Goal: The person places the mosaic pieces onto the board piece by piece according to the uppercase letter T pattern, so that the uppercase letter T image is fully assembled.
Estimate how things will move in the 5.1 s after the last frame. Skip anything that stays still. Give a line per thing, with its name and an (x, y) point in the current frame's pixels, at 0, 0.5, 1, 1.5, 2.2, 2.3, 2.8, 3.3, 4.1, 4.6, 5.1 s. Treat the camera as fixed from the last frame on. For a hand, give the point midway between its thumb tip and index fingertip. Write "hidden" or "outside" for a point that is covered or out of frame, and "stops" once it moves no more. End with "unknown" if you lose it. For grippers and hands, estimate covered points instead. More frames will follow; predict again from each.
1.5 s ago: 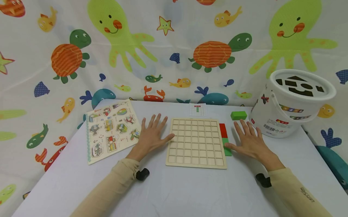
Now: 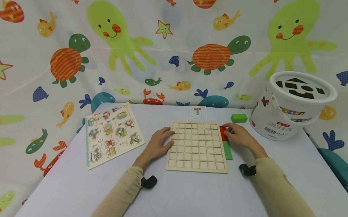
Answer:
red square mosaic tile: (222, 128) (223, 129) (222, 128) (223, 124) (209, 124) (207, 124) (196, 127) (190, 130) stops
right hand: (222, 130) (221, 129) (221, 128) (223, 124) (208, 123) (206, 123) (195, 126) (189, 128) (186, 130) (198, 125) (212, 126)

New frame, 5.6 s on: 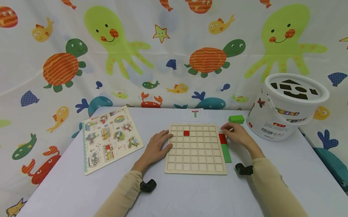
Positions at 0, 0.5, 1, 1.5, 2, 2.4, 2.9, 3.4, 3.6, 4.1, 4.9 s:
red square mosaic tile: (222, 136) (222, 136) (223, 135) (220, 132) (211, 130) (205, 132) (200, 132) (196, 133) (196, 133) stops
right hand: (220, 131) (220, 136) (222, 135) (219, 131) (211, 129) (204, 129) (199, 129) (195, 130) (195, 130) (193, 132) (195, 131)

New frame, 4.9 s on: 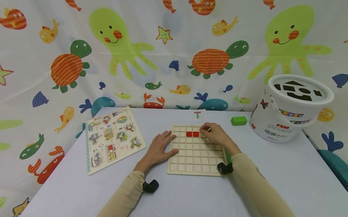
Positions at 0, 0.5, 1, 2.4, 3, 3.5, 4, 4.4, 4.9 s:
red square mosaic tile: (226, 143) (226, 143) (226, 143) (226, 139) (218, 136) (211, 134) (206, 134) (204, 134) (202, 134)
right hand: (198, 132) (209, 131) (219, 137) (224, 139) (216, 135) (211, 133) (206, 133) (204, 132) (201, 133)

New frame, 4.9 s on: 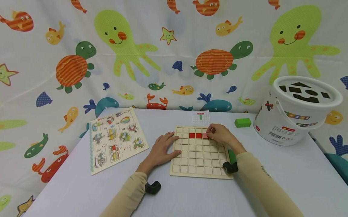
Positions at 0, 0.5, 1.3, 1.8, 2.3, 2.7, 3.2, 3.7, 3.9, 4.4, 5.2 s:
green square mosaic tile: (231, 153) (231, 153) (231, 153) (231, 153) (231, 153) (232, 152) (233, 152) (228, 147) (223, 145) (210, 139) (202, 139)
right hand: (204, 134) (205, 135) (213, 138) (223, 145) (230, 153) (230, 154) (230, 153) (227, 146) (222, 143) (209, 138) (201, 137)

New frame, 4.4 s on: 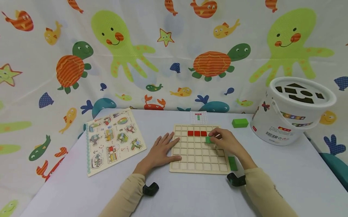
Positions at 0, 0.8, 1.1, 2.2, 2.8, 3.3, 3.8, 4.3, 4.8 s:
green square mosaic tile: (208, 140) (200, 140) (199, 139) stops
right hand: (207, 138) (199, 137) (197, 137) (200, 138) (215, 141) (222, 149) (228, 161) (230, 160) (230, 155)

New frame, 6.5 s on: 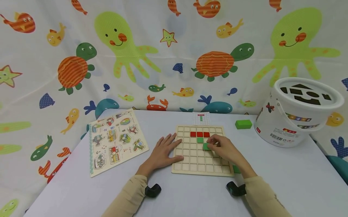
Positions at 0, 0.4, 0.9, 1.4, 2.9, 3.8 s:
right hand: (205, 145) (202, 144) (201, 145) (200, 146) (227, 158) (235, 171)

